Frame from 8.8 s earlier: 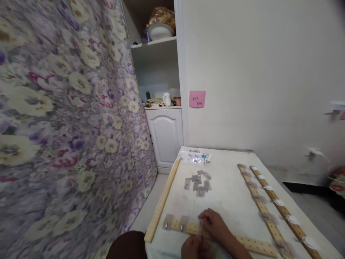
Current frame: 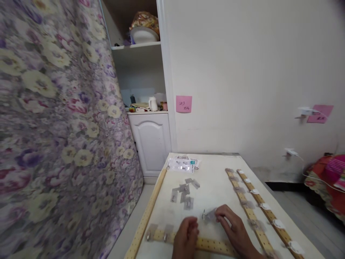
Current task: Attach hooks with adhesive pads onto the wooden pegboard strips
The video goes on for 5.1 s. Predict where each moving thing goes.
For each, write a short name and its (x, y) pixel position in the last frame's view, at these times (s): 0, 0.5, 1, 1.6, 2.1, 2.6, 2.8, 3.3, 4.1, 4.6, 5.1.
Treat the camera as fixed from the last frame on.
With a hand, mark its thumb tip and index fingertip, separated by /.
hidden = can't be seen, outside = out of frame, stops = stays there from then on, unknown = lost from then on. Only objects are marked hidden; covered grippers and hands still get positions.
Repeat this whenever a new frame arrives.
metal hook with clear adhesive pad: (211, 215) (213, 214) (214, 218) (215, 223) (217, 220) (213, 226) (212, 232) (215, 249) (207, 248) (205, 244) (205, 242)
metal hook with clear adhesive pad: (205, 217) (205, 211) (205, 207) (203, 214) (201, 217) (198, 221) stops
left hand: (196, 228)/(199, 221) (206, 210)/(210, 214) (200, 204)/(205, 207) (198, 212)/(203, 213) (205, 220)/(208, 220) (215, 232)/(212, 236) (214, 237)/(210, 239) outside/(218, 258) (210, 250)/outside (207, 246)/(209, 257) (207, 247)/(210, 256)
right hand: (220, 217)/(217, 220) (221, 218)/(217, 223) (225, 221)/(221, 222) (228, 227)/(223, 228) (230, 230)/(225, 227) (224, 241)/(217, 239) (225, 244)/(219, 241) (222, 246)/(226, 254) (210, 235)/(206, 235) (207, 233)/(203, 233) (209, 239)/(204, 233)

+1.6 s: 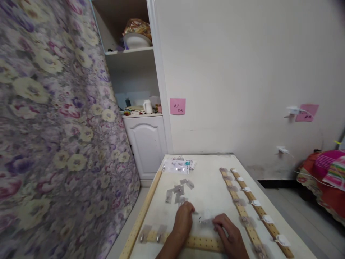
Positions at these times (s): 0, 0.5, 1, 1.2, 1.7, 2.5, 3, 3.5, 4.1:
metal hook with clear adhesive pad: (206, 222) (207, 220) (203, 226) (201, 232) (205, 249) (197, 248) (196, 243) (196, 242) (197, 240)
metal hook with clear adhesive pad: (195, 214) (193, 217) (190, 221) stops
left hand: (190, 213)/(195, 213) (196, 219)/(199, 219) (205, 231)/(202, 234) (204, 236)/(201, 238) (212, 258)/(208, 257) (201, 249)/outside (198, 245)/(200, 256) stops
right hand: (217, 226)/(213, 227) (220, 227)/(215, 225) (213, 239)/(207, 238) (215, 242)/(209, 239) (212, 244)/(216, 252) (202, 234)/(198, 235) (199, 233)/(195, 233) (201, 238)/(197, 232) (202, 241)/(197, 233)

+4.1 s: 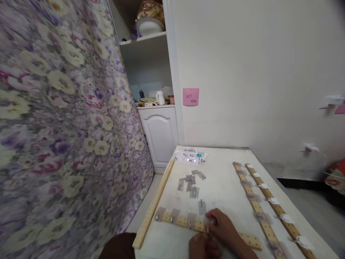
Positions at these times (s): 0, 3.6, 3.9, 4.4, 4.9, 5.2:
metal hook with clear adhesive pad: (202, 207) (208, 203) (210, 207) (222, 227) (230, 226) (232, 229)
left hand: (209, 230)/(210, 239) (209, 222)/(211, 228) (202, 203)/(202, 203) (218, 228)/(217, 227) (227, 230)/(221, 229) (232, 233)/(227, 238)
right hand: (213, 226)/(208, 219) (209, 199)/(208, 199) (212, 203)/(210, 201) (220, 220)/(218, 215) (233, 220)/(235, 224) (233, 222)/(233, 224)

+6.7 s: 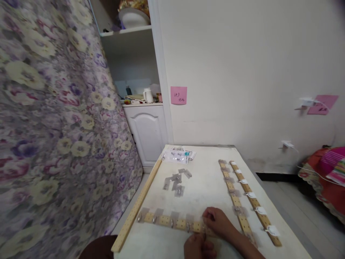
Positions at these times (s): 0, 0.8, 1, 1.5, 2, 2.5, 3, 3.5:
left hand: (205, 228)/(205, 239) (206, 230)/(206, 239) (206, 230)/(206, 239) (205, 232)/(206, 239) (205, 232)/(206, 240) (204, 240)/(208, 245) (181, 205)/(183, 209) (181, 186)/(180, 186)
right hand: (207, 220)/(204, 221) (208, 225)/(205, 220) (208, 227)/(205, 220) (207, 228)/(205, 220) (207, 229)/(204, 220) (218, 222)/(212, 219) (222, 244)/(215, 228) (220, 234)/(214, 227)

